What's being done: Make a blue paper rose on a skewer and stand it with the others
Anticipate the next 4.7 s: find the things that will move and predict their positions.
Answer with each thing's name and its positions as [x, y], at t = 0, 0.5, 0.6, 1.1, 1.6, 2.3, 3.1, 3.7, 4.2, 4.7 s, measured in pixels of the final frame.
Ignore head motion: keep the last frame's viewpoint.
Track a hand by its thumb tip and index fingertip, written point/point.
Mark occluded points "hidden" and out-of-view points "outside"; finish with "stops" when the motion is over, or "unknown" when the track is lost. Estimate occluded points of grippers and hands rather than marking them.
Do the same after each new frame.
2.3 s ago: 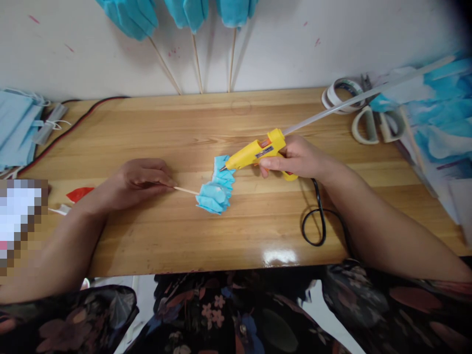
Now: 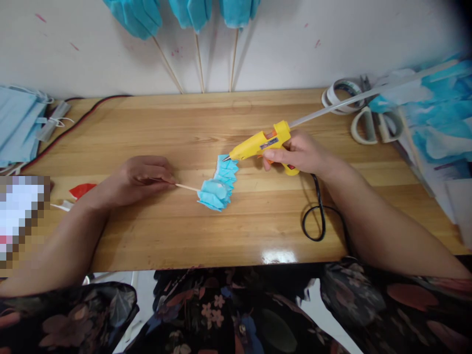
yellow hot glue gun: [265, 142] [265, 142] [265, 142] [270, 140] [275, 139] [279, 141] [266, 137] [265, 138] [272, 136] [276, 136]
right hand: [261, 156]/[267, 168] [258, 156]/[268, 168] [258, 156]/[268, 168] [262, 155]/[275, 167] [267, 154]/[278, 165] [271, 158]/[274, 165] [261, 149]/[265, 163] [259, 151]/[266, 165] [265, 150]/[274, 162] [269, 150]/[278, 163]

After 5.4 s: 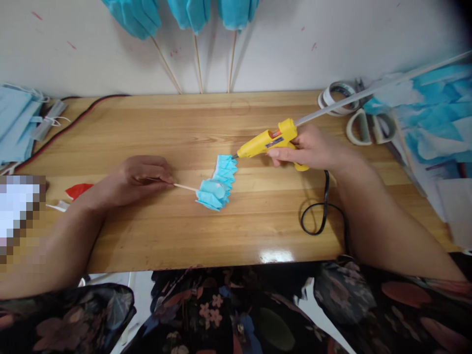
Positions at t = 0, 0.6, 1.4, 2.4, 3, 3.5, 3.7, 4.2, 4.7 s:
yellow hot glue gun: [274, 140] [291, 126] [265, 140] [274, 138] [272, 140] [292, 117] [299, 98] [291, 112] [291, 117]
right hand: [266, 154]/[277, 164] [278, 143]/[281, 155] [255, 155]/[266, 165] [265, 153]/[279, 164] [262, 157]/[278, 163] [276, 130]/[277, 141] [302, 89]/[286, 119] [299, 107]/[301, 127] [244, 160]/[242, 162]

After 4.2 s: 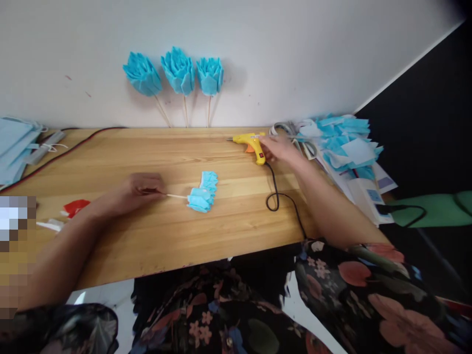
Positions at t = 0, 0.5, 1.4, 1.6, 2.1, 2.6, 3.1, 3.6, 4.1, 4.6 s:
blue paper rose on a skewer: [201, 199] [202, 199] [203, 198] [203, 193] [205, 189] [204, 184] [204, 186] [207, 189] stops
left hand: [165, 193]/[161, 200] [165, 193]/[163, 199] [164, 191]/[164, 198] [165, 188]/[164, 193] [165, 185]/[165, 191] [164, 184]/[163, 189] [166, 184]/[163, 191] [167, 186]/[165, 192] stops
right hand: [257, 138]/[260, 151] [223, 174]/[221, 176] [217, 172]/[217, 175] [215, 166]/[218, 168] [222, 161]/[216, 151] [221, 158]/[214, 152] [213, 166]/[210, 155] [214, 166]/[210, 157] [216, 164]/[213, 160] [216, 164]/[213, 159]

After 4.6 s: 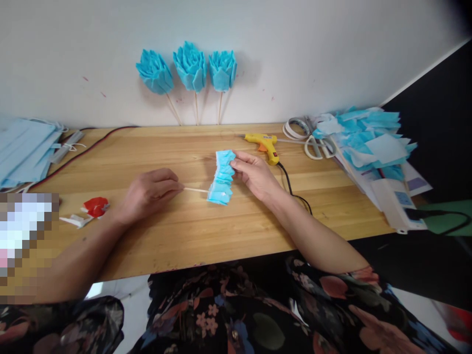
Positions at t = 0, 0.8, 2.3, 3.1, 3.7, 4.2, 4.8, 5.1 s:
blue paper rose on a skewer: [220, 192] [221, 190] [220, 187] [220, 185] [218, 185] stops
right hand: [228, 163]/[225, 158] [227, 164]/[223, 157] [226, 166]/[221, 158] [225, 168]/[219, 156] [223, 169]/[217, 159] [225, 164]/[216, 159] [225, 167]/[216, 163] [224, 167]/[219, 165]

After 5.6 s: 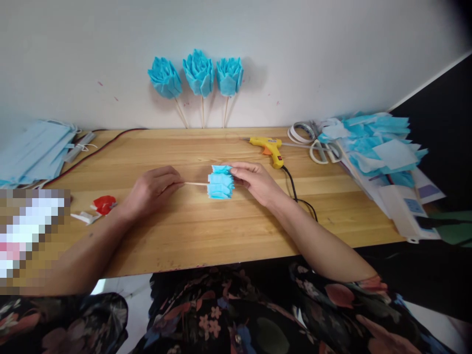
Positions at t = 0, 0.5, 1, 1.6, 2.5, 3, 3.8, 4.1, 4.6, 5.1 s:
right hand: [228, 170]/[223, 169] [229, 169]/[219, 167] [233, 162]/[217, 165] [233, 162]/[218, 172] [227, 172]/[216, 180] [231, 166]/[218, 168] [224, 180]/[219, 157] [213, 200]/[212, 150] [215, 194]/[213, 150] [232, 168]/[229, 139]

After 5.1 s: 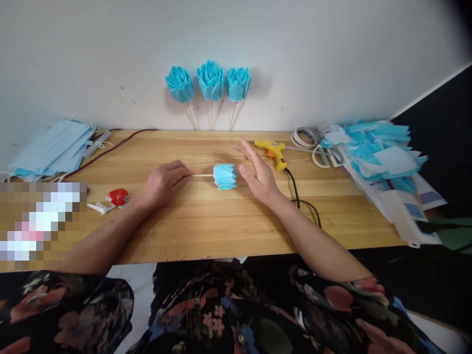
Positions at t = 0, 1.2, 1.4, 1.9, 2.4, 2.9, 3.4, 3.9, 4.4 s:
yellow hot glue gun: [274, 148] [298, 159] [301, 159] stops
blue paper rose on a skewer: [224, 176] [219, 167] [220, 163] [215, 153] [217, 173] [225, 161] [227, 154] [232, 161] [231, 160]
left hand: [191, 175]/[193, 177] [185, 170]/[187, 173] [185, 169]/[186, 172] [181, 166]/[185, 170] [197, 170]/[199, 173] [199, 159]/[204, 160] [202, 163]/[202, 164] [208, 168]/[207, 168] [205, 166]/[206, 168]
right hand: [238, 167]/[236, 140] [295, 177]/[302, 180] [291, 157]/[295, 154] [210, 187]/[212, 123] [198, 203]/[198, 152] [229, 194]/[245, 116] [223, 188]/[244, 121] [221, 180]/[245, 124] [228, 190]/[253, 120]

